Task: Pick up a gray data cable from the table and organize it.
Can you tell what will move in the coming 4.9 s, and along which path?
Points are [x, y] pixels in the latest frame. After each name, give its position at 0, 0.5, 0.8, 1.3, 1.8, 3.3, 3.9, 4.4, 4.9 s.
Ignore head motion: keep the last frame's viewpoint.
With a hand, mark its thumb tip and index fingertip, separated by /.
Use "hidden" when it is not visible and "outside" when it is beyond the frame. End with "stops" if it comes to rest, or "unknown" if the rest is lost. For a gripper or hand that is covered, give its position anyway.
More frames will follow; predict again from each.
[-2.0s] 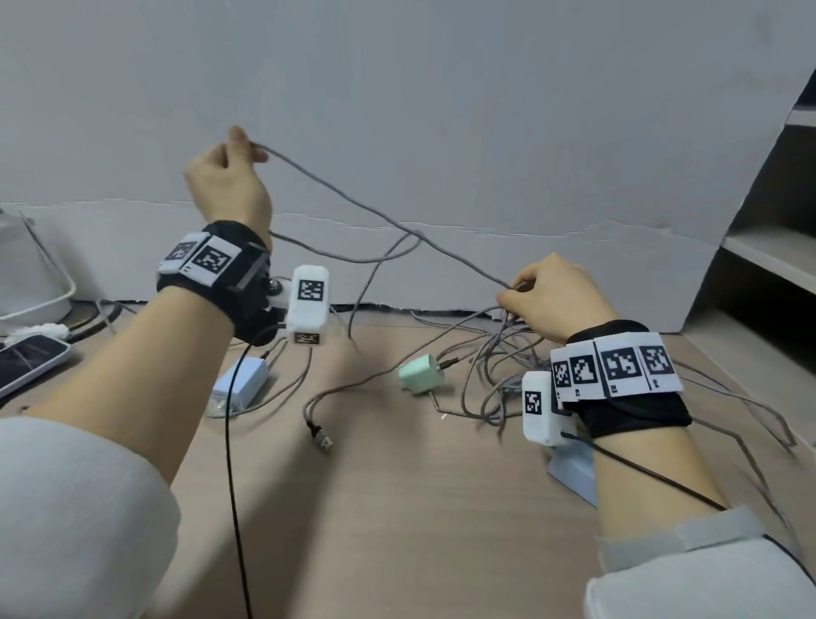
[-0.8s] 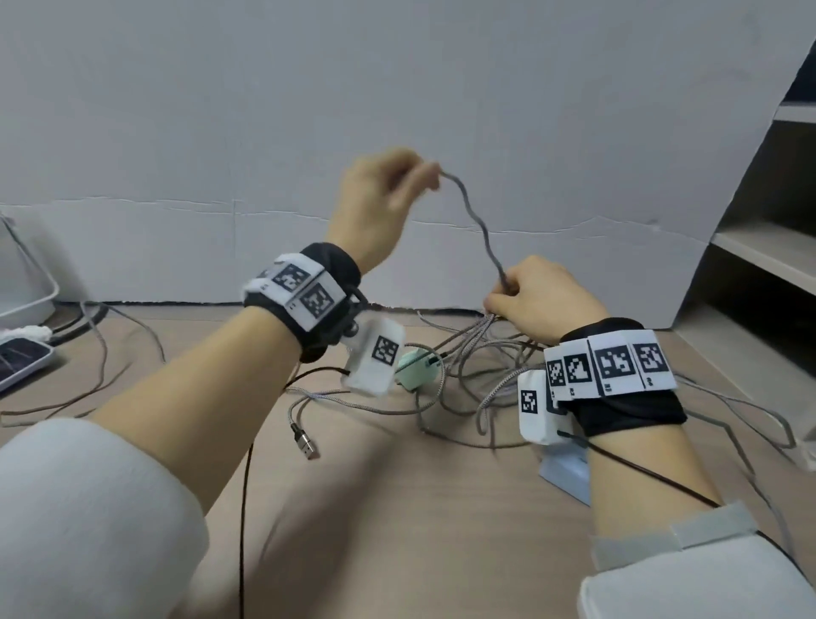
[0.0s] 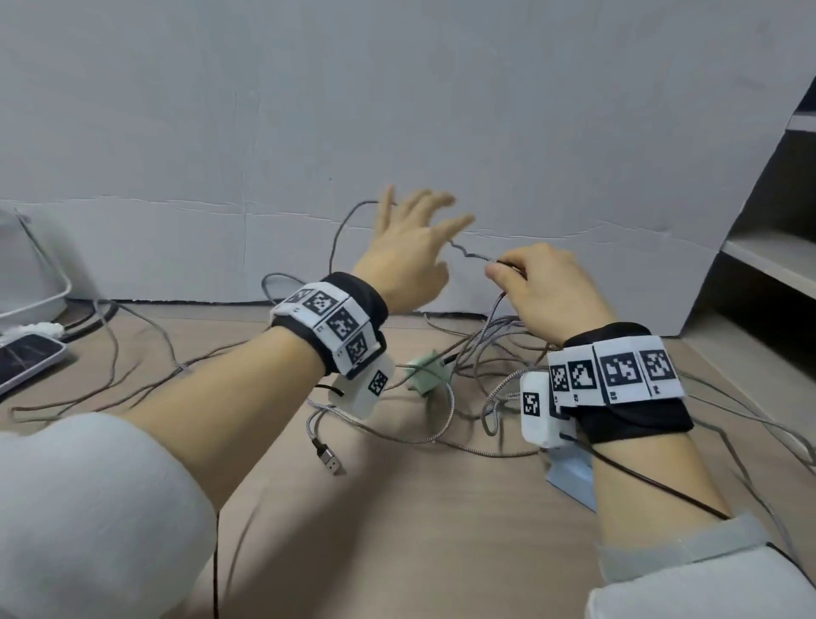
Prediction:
gray braided data cable with light blue charger: [453, 246] [429, 273] [325, 317] [273, 336] [292, 263] [262, 217] [278, 297] [310, 256] [257, 200]
left hand: [435, 262]/[466, 214] [415, 232]/[420, 225] [286, 301]/[282, 307] [255, 378]/[255, 363] [250, 295]/[229, 305] [117, 165]/[122, 182] [271, 187]/[285, 238] [302, 222]/[290, 267] [123, 166]/[149, 206]
right hand: [488, 261]/[502, 296] [544, 252]/[536, 268] [469, 281]/[478, 257] [298, 336]/[273, 321] [349, 256]/[346, 266] [382, 274]/[387, 286] [283, 277]/[300, 281] [322, 260]/[319, 216] [385, 220]/[391, 239]

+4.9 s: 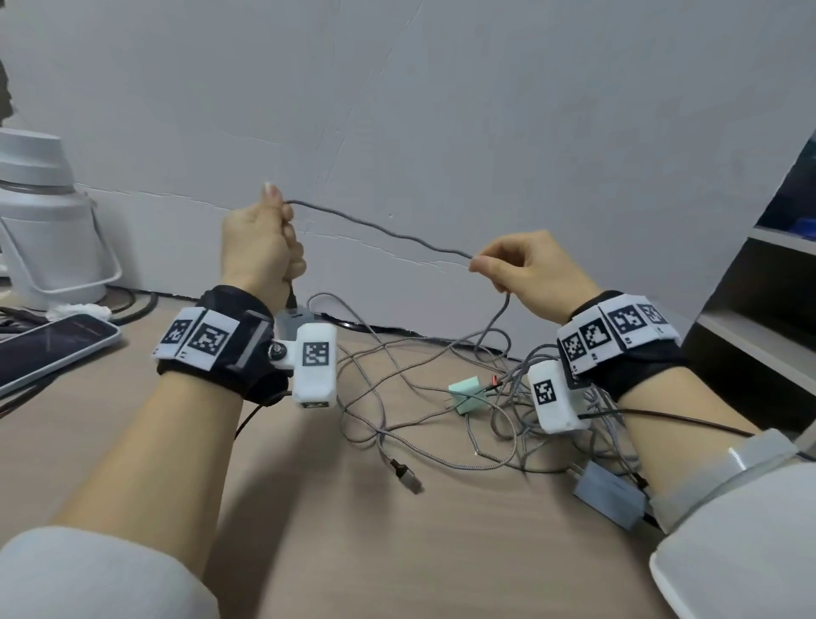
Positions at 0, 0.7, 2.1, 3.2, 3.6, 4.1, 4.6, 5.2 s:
gray braided data cable with light blue charger: [376, 228] [390, 287] [371, 195] [416, 271] [408, 260] [317, 226] [394, 256] [410, 284]
left hand: [269, 182]/[288, 219] [398, 223]/[409, 263] [287, 207]/[301, 231] [429, 257]/[422, 289] [411, 241]/[410, 273] [274, 202]/[293, 222] [369, 219]/[380, 244] [425, 241]/[440, 273]
right hand: [474, 260]/[475, 276] [393, 307]/[403, 324] [471, 248]/[477, 275] [416, 299]/[429, 264] [436, 291]/[441, 271] [451, 278]/[460, 307] [426, 272]/[430, 296] [413, 300]/[433, 293]

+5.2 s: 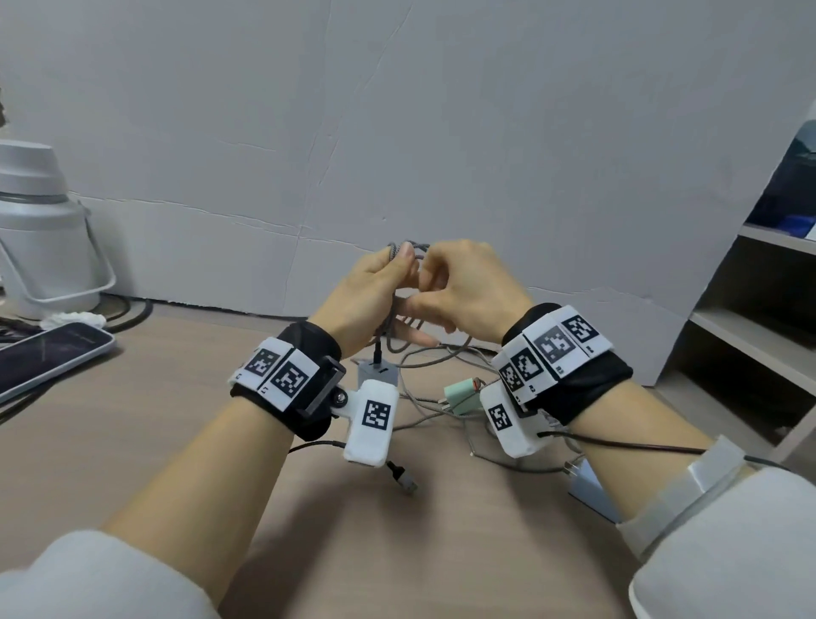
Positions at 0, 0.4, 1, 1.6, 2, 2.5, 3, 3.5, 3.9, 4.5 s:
gray braided data cable with light blue charger: [402, 287] [397, 274] [275, 246] [395, 269] [401, 268] [357, 244] [328, 246] [401, 264] [398, 290] [292, 236]
left hand: [415, 244]/[431, 276] [429, 278]/[401, 299] [217, 212]/[239, 237] [385, 242]/[387, 267] [414, 259]/[414, 294] [365, 213]/[356, 240] [294, 205]/[302, 245] [387, 240]/[386, 264] [419, 250]/[396, 292] [262, 193]/[280, 225]
right hand: [405, 303]/[424, 295] [430, 292]/[435, 277] [458, 288]/[467, 315] [402, 327]/[416, 350] [394, 316]/[420, 309] [434, 353]/[429, 351] [465, 270]/[456, 289] [392, 345]/[394, 363] [406, 284]/[433, 271] [455, 287]/[458, 306]

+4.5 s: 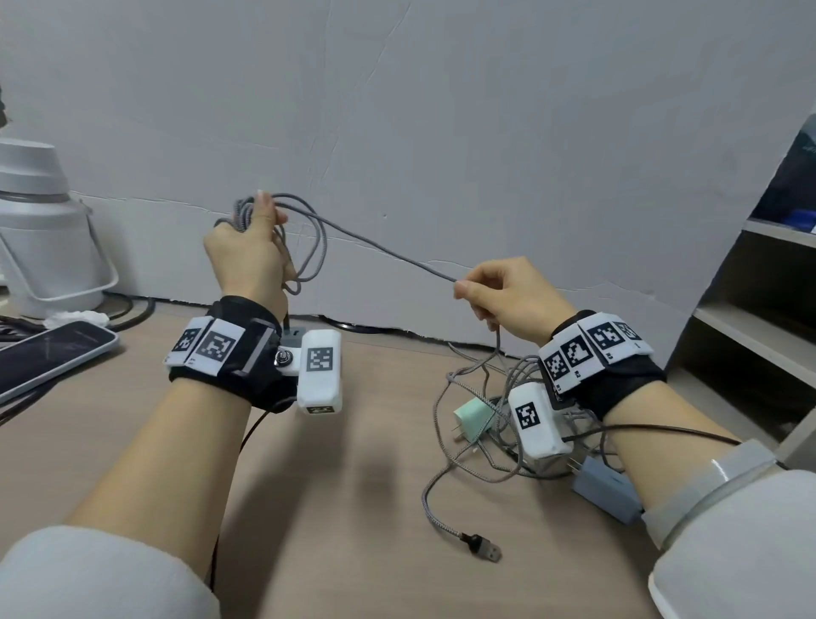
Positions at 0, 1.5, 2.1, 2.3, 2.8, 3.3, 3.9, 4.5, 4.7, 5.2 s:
gray braided data cable with light blue charger: [293, 234] [387, 285] [382, 265] [391, 279] [295, 246] [373, 276] [398, 271] [384, 261] [382, 268] [405, 282]
left hand: [263, 190]/[281, 222] [425, 304]/[398, 312] [419, 271]/[391, 289] [432, 288]/[388, 305] [321, 217]/[302, 252] [347, 214]/[323, 252] [400, 221]/[404, 259] [425, 251]/[409, 301] [422, 260]/[403, 311] [442, 281]/[424, 301]
right hand: [457, 284]/[460, 303] [426, 334]/[416, 312] [416, 339]/[417, 330] [421, 314]/[423, 298] [421, 346]/[432, 363] [470, 299]/[461, 306] [415, 353]/[424, 352] [424, 327]/[415, 301] [407, 329]/[405, 309] [427, 304]/[411, 300]

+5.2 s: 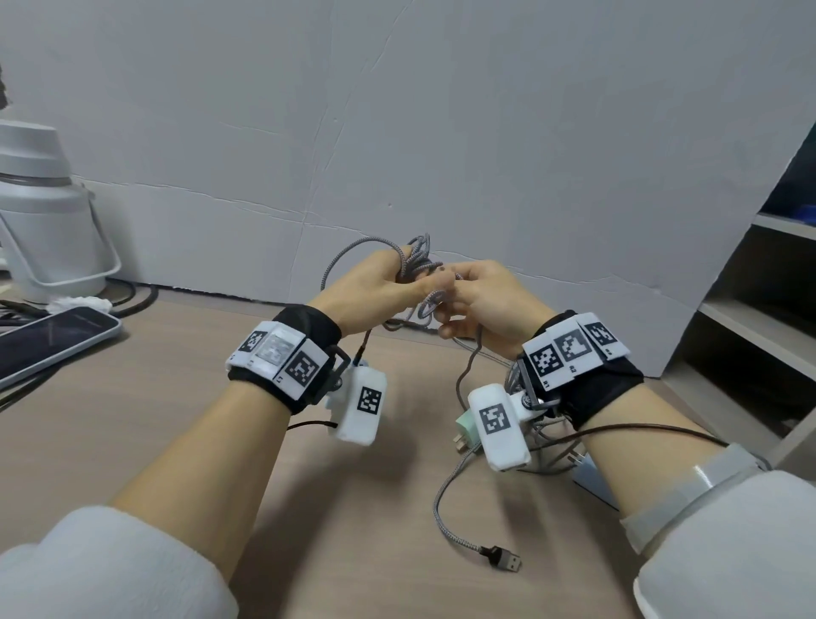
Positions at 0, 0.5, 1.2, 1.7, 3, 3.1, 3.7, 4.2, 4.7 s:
gray braided data cable with light blue charger: [411, 271] [411, 256] [401, 268] [388, 270] [376, 265] [373, 259] [386, 259] [350, 253] [367, 266]
left hand: [449, 270]/[430, 291] [439, 254]/[421, 276] [426, 245]/[397, 274] [414, 242]/[391, 267] [362, 205]/[357, 242] [343, 202]/[345, 234] [381, 214]/[353, 239] [306, 215]/[288, 241] [356, 220]/[351, 244]
right hand: [433, 293]/[416, 289] [412, 293]/[395, 283] [448, 243]/[430, 254] [431, 264]/[436, 287] [487, 243]/[484, 270] [484, 236]/[483, 252] [449, 286]/[446, 304] [436, 308]/[420, 306] [409, 310]/[393, 317]

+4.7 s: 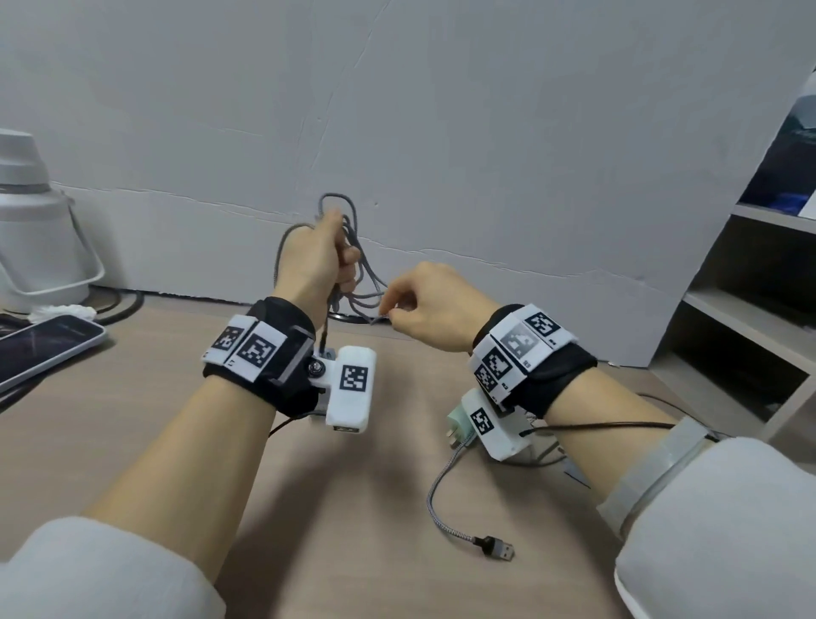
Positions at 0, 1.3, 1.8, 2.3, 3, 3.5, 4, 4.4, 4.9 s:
gray braided data cable with light blue charger: [353, 265] [397, 299] [441, 328] [428, 295] [414, 298] [400, 307] [426, 324] [421, 318] [417, 320]
left hand: [342, 220]/[336, 244] [418, 276]/[370, 282] [440, 247]/[417, 293] [421, 280]/[426, 282] [391, 257]/[399, 281] [387, 260]/[380, 288] [429, 277]/[422, 297] [417, 268]/[432, 289] [417, 274]/[417, 292]
right hand: [396, 309]/[381, 316] [418, 294]/[445, 264] [423, 321]/[411, 299] [439, 274]/[436, 289] [422, 281]/[429, 291] [457, 260]/[449, 285] [454, 291]/[466, 314] [447, 287]/[435, 281] [424, 309]/[427, 279]

